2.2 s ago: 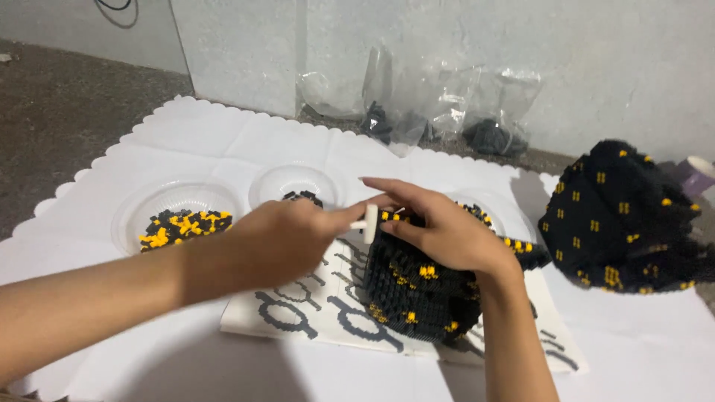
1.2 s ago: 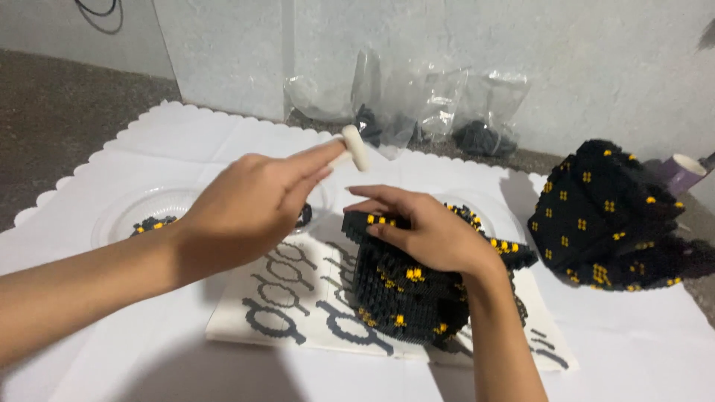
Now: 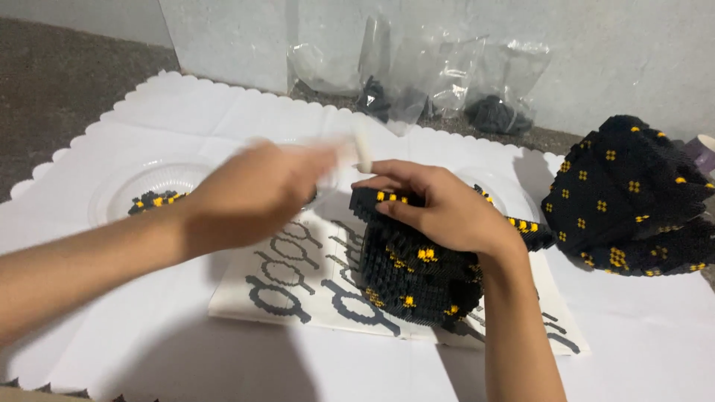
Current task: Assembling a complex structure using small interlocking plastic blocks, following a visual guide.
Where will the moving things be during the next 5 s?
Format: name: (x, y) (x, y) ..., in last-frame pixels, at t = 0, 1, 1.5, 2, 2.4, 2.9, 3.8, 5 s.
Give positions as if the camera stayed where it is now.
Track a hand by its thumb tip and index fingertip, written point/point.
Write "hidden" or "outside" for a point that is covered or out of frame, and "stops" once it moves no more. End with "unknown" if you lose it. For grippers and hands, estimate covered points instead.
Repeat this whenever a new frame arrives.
small white mallet: (355, 154) (354, 150) (363, 153) (366, 188) (294, 238) (284, 250) stops
hollow black and yellow block structure with two side arms: (427, 264) (424, 266) (426, 266) (430, 270) (427, 265) (425, 263) (427, 257) (426, 242)
left hand: (331, 151)/(315, 203) (322, 151)/(358, 143) (333, 168)/(367, 140) (336, 151)/(372, 141) (280, 258)/(298, 238) (309, 198)/(314, 189) (301, 171)/(307, 172) (360, 209)/(364, 210)
right hand: (384, 206)/(365, 172) (384, 211)/(357, 173) (382, 209)/(360, 174) (384, 213)/(357, 174) (382, 209)/(361, 171) (381, 204)/(372, 196) (387, 197)/(380, 180) (480, 153)/(472, 151)

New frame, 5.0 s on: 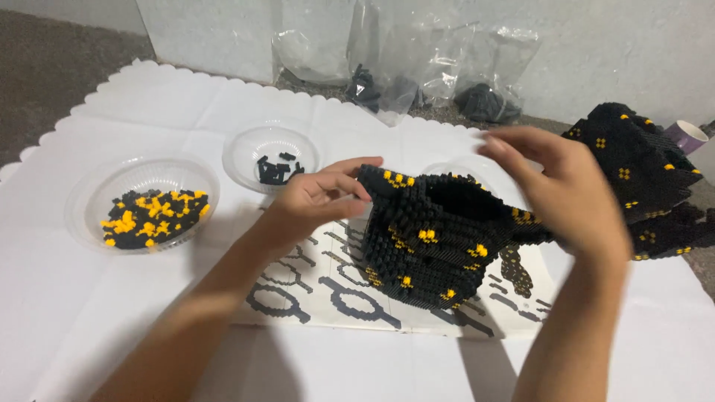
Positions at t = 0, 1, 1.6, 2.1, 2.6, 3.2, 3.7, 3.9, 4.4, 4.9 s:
hollow black and yellow block structure with two side arms: (431, 238) (431, 236) (421, 229) (424, 244) (422, 247) (409, 249) (395, 248) (393, 250) (413, 239) (433, 227)
small black block piece: hidden hidden hidden hidden hidden (324, 200) hidden hidden hidden (304, 163)
left hand: (363, 207)/(366, 207) (372, 207)/(378, 196) (357, 202)/(359, 186) (349, 222)/(355, 210) (292, 200)/(302, 199) (318, 211)/(336, 191) (322, 222)/(331, 213) (314, 226)/(323, 222) (318, 192)/(332, 187) (299, 171)/(305, 154)
right hand: (485, 145)/(475, 143) (520, 227)/(506, 182) (515, 255)/(519, 158) (522, 242)/(475, 176) (443, 254)/(413, 198) (437, 265)/(405, 211) (437, 264)/(403, 216) (435, 267)/(401, 215) (449, 242)/(421, 196) (477, 217)/(461, 174)

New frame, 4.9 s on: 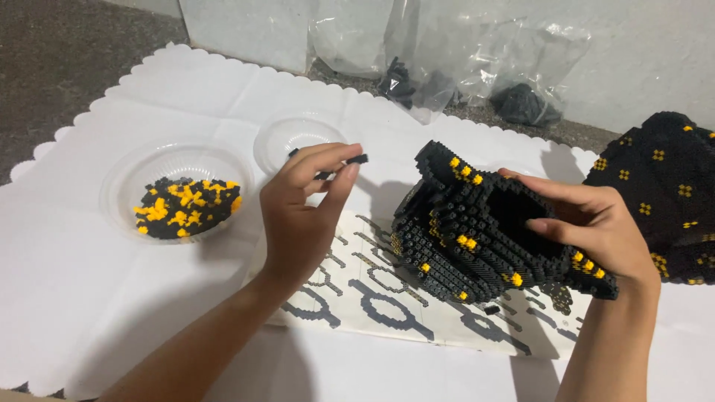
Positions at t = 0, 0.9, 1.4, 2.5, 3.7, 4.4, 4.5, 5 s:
hollow black and yellow block structure with two side arms: (480, 234) (481, 242) (478, 246) (464, 256) (468, 272) (471, 274) (469, 273) (451, 255)
small black block piece: (356, 160) (365, 161) (369, 164) (390, 221) (383, 210) (379, 212) (374, 212) (378, 222)
left hand: (351, 168)/(358, 150) (354, 168)/(361, 167) (358, 171)/(366, 165) (384, 225)/(390, 219) (382, 216)/(384, 202) (381, 221)/(380, 207) (376, 225)/(375, 201) (371, 254)/(387, 213)
right hand: (533, 228)/(519, 179) (527, 238)/(511, 186) (527, 243)/(510, 191) (504, 270)/(478, 218) (402, 229)/(398, 203) (399, 220)/(393, 208) (394, 221)/(387, 206) (395, 232)/(388, 214)

